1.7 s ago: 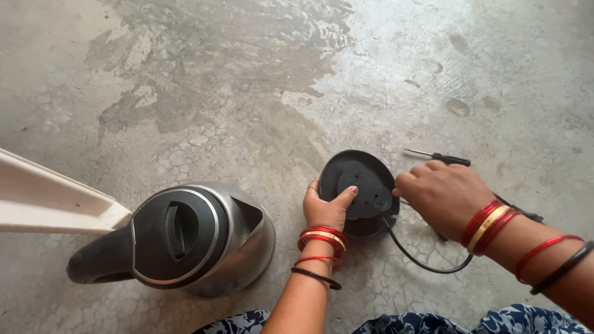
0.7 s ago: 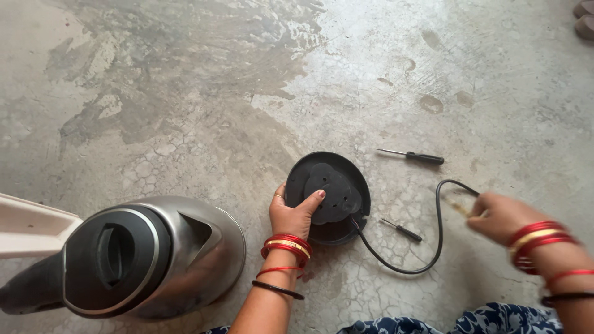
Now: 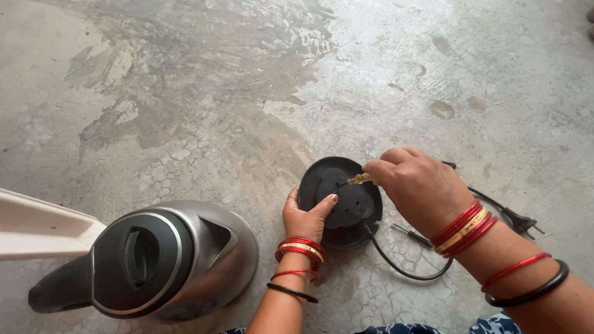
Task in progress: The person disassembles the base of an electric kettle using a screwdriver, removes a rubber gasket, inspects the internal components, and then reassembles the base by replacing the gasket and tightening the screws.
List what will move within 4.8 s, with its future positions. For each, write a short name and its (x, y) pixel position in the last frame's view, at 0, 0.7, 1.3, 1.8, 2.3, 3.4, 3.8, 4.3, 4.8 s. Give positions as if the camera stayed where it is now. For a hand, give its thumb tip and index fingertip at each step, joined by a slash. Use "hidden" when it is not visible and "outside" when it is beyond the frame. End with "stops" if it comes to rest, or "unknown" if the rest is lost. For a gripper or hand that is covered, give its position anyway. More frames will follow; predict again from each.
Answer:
yellow-handled tester screwdriver: (362, 178) (354, 180) (353, 176) (357, 176) (355, 179) (350, 179) stops
right hand: (381, 179)/(369, 167) (356, 174)/(382, 179) (347, 163)/(378, 168) (354, 164)/(385, 168) (351, 167)/(380, 170) (349, 175)/(358, 162) (345, 175)/(366, 167) (350, 172)/(360, 165) (348, 172)/(364, 164)

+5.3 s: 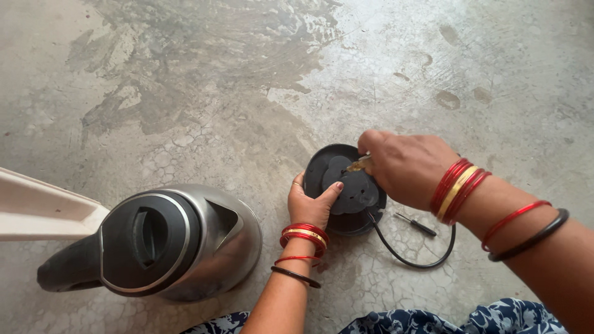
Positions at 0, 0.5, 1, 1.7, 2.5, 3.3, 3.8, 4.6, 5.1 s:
yellow-handled tester screwdriver: (358, 165) (356, 164) (372, 177) (353, 191) (344, 191) (347, 191) (347, 193) (346, 193) (355, 187)
right hand: (358, 162)/(369, 151) (354, 163)/(381, 156) (379, 178)/(388, 169) (364, 198)/(367, 188) (348, 188)/(372, 180) (352, 182)/(376, 173) (350, 190)/(374, 180) (349, 195)/(382, 192) (363, 188)/(374, 174)

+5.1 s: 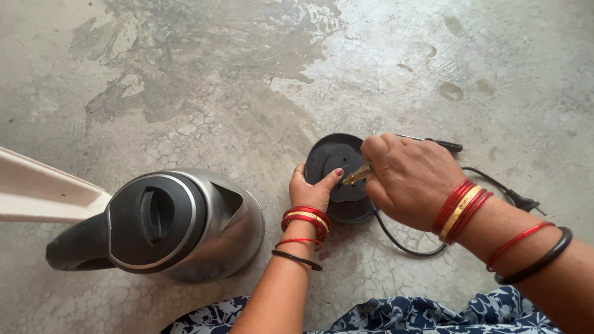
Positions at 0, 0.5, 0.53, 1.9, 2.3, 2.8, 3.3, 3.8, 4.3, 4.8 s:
yellow-handled tester screwdriver: (358, 173) (347, 180) (348, 181) (349, 183) (347, 182) (353, 182) (351, 182) (353, 179) (356, 182) (348, 179)
right hand: (367, 175)/(377, 160) (347, 176)/(386, 177) (348, 175)/(386, 179) (366, 182)/(371, 175) (351, 177)/(381, 173) (358, 186)/(387, 183) (360, 190)/(372, 177) (355, 179)/(369, 166) (362, 176)/(392, 181) (352, 176)/(383, 174)

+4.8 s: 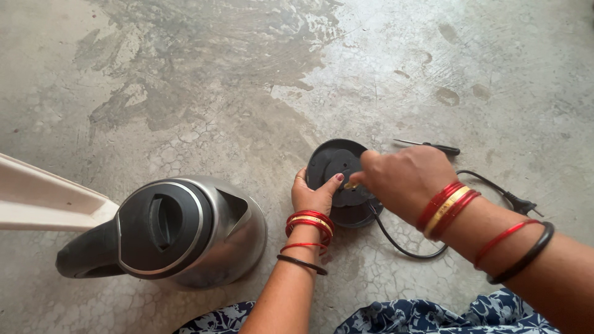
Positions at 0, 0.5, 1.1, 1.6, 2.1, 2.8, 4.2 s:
yellow-handled tester screwdriver: (352, 184) (359, 182) (390, 170) (392, 173) (378, 181) (382, 179) (381, 177)
right hand: (355, 181)/(386, 178) (365, 182)/(382, 174) (401, 171)/(411, 167) (402, 178)/(407, 168) (381, 176)/(417, 184) (391, 172)/(419, 184) (383, 168)/(406, 167)

